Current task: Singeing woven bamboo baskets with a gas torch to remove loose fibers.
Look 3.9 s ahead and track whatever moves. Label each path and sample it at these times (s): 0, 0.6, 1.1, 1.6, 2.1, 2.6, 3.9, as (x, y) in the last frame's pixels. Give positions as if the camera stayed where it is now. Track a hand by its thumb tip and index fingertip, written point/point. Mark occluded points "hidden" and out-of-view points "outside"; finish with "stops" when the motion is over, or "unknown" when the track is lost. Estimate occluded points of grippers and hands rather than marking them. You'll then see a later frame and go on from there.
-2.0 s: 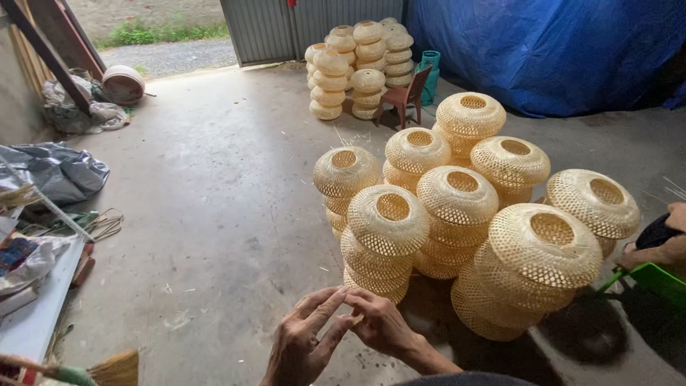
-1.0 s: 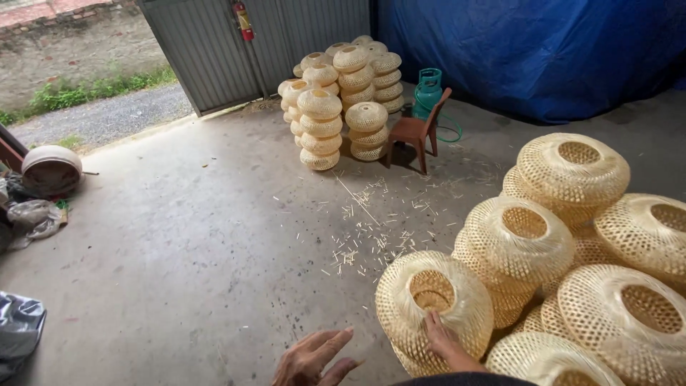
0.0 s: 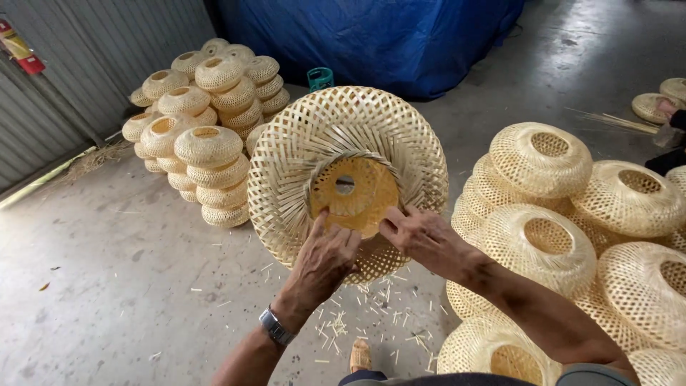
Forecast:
tiered woven bamboo basket: (347, 184) (269, 117) (266, 58) (292, 24) (269, 13) outside outside
red-brown plastic chair: (354, 129) (354, 129) (354, 129) (354, 129) (354, 129) (347, 102) (386, 119)
left hand: (356, 267)/(353, 230) (297, 178)/(288, 150) (294, 104)/(290, 100) (310, 75)/(310, 72) (301, 46)/(291, 51) (286, 30)/(278, 33) (283, 34)/(274, 35)
right hand: (406, 228)/(391, 222) (321, 130)/(323, 125) (310, 93)/(306, 92) (325, 61)/(327, 61) (321, 32)/(316, 23) (368, 93)/(387, 104) (405, 119)/(415, 125)

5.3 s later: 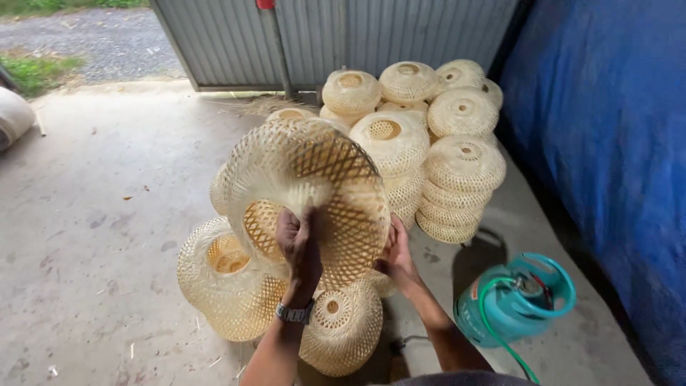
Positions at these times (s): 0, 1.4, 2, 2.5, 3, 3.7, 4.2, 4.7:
tiered woven bamboo basket: (308, 204) (317, 204) (337, 289) (325, 342) outside outside outside hidden
gas torch with green hose: (413, 340) hidden hidden hidden hidden hidden hidden (434, 302)
left hand: (305, 209)/(307, 207) (347, 246)/(337, 234) (295, 319)/(304, 310) outside/(280, 377) outside outside outside outside
right hand: (368, 260)/(393, 213) (353, 255)/(368, 219) (396, 315)/(383, 274) (390, 383)/(374, 355) outside outside (360, 362)/(342, 355) (434, 310)/(437, 307)

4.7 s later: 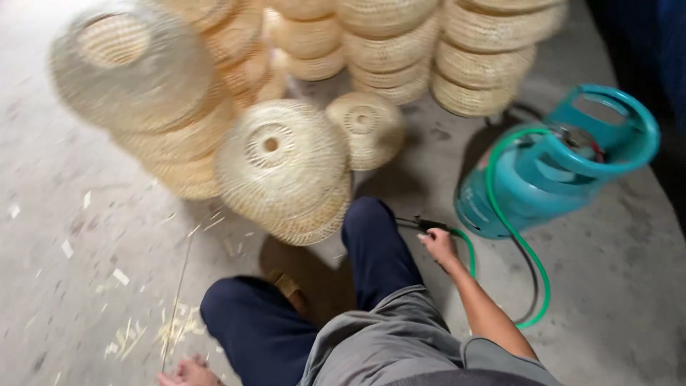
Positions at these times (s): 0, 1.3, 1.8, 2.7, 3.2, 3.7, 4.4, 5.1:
gas torch with green hose: (421, 224) (410, 226) (406, 234) (470, 111) (451, 124) (455, 119) (454, 125) (442, 125)
right hand: (420, 234)/(426, 231) (434, 234)/(433, 224) (427, 244)/(432, 241) (452, 185)/(466, 168) (493, 168)/(497, 159) (461, 142)/(473, 159) (461, 151)/(468, 164) (596, 136)/(599, 133)

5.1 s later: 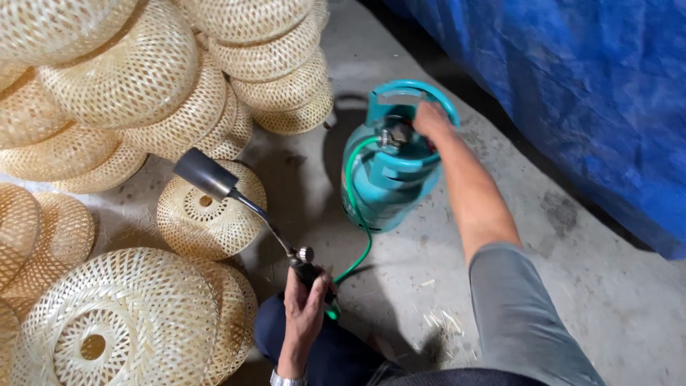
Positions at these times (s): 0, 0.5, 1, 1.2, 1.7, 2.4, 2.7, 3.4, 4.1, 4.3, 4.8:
gas torch with green hose: (271, 227) (279, 217) (266, 214) (259, 226) (232, 251) (213, 280) (221, 250) (214, 314) (211, 328) (210, 328) (208, 320)
red lighter: (411, 123) (411, 117) (352, 200) (341, 214) (305, 258) (225, 357) (181, 384) outside outside outside outside
left hand: (322, 274)/(319, 265) (331, 266)/(325, 260) (323, 259)/(320, 254) (313, 276)/(300, 258) (295, 287)/(280, 276) (250, 358)/(248, 328) (204, 374)/(163, 353) outside/(96, 377) (35, 385)/(77, 370) (47, 377)/(85, 365) outside/(121, 368)
right hand: (419, 121)/(420, 116) (427, 140)/(427, 134) (367, 187)/(355, 186) (309, 257)/(300, 250) (301, 281)/(283, 269) (285, 313)/(278, 299) (281, 301)/(287, 295) (285, 329)/(293, 322) (282, 342)/(297, 339) (281, 341)/(297, 339) (276, 336)/(287, 334)

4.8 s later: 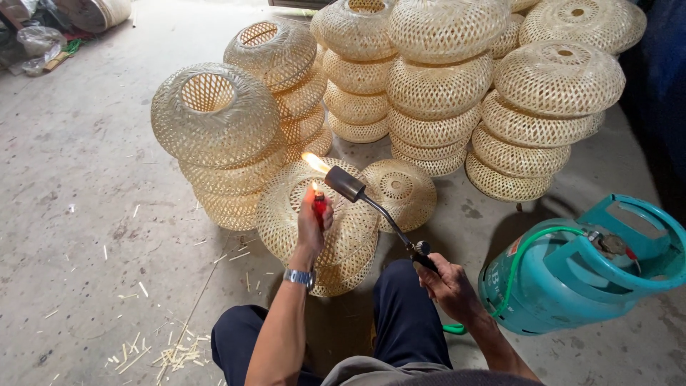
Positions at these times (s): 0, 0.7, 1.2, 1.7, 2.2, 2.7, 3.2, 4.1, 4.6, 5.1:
gas torch with green hose: (390, 222) (439, 197) (456, 201) (452, 199) (420, 200) (374, 202) (358, 209) (358, 209) (358, 211) (360, 223)
red lighter: (319, 205) (435, 238) (512, 238) hidden hidden hidden hidden hidden hidden hidden
left hand: (310, 192)/(329, 206) (429, 239)/(445, 229) (461, 249)/(462, 224) (454, 251)/(454, 226) (432, 248)/(429, 222) (405, 239)/(399, 217) (393, 240)/(390, 224) (392, 240)/(389, 225) (394, 245)/(389, 217) (397, 252)/(386, 233)
right hand: (419, 267)/(420, 275) (443, 250)/(440, 244) (520, 251)/(509, 247) (647, 240)/(655, 250) (429, 263)/(434, 237) (401, 249)/(404, 240) (389, 252)/(394, 244) (391, 250)/(395, 244) (393, 250)/(397, 243) (402, 254)/(403, 246)

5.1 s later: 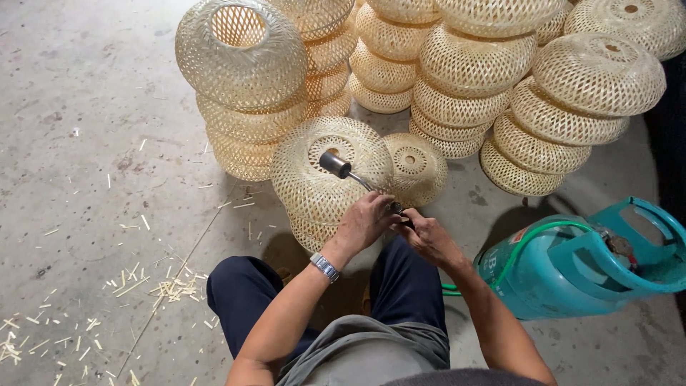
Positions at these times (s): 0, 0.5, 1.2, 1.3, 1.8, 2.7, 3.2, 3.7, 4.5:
gas torch with green hose: (367, 187) (389, 192) (423, 162) (414, 155) (386, 144) (381, 135) (360, 162) (401, 190) (339, 153)
left hand: (398, 220)/(390, 200) (338, 262)/(330, 247) (314, 252)/(300, 234) (308, 238)/(285, 227) (297, 209)/(279, 226) (319, 213)/(292, 206) (316, 212)/(292, 210) (307, 207)/(293, 214) (303, 208)/(297, 210)
right hand: (401, 224)/(403, 217) (413, 216)/(420, 212) (439, 182)/(455, 196) (437, 173)/(453, 188) (416, 161)/(416, 164) (409, 150)/(411, 152) (390, 171)/(396, 173) (433, 203)/(440, 197) (364, 168)/(380, 172)

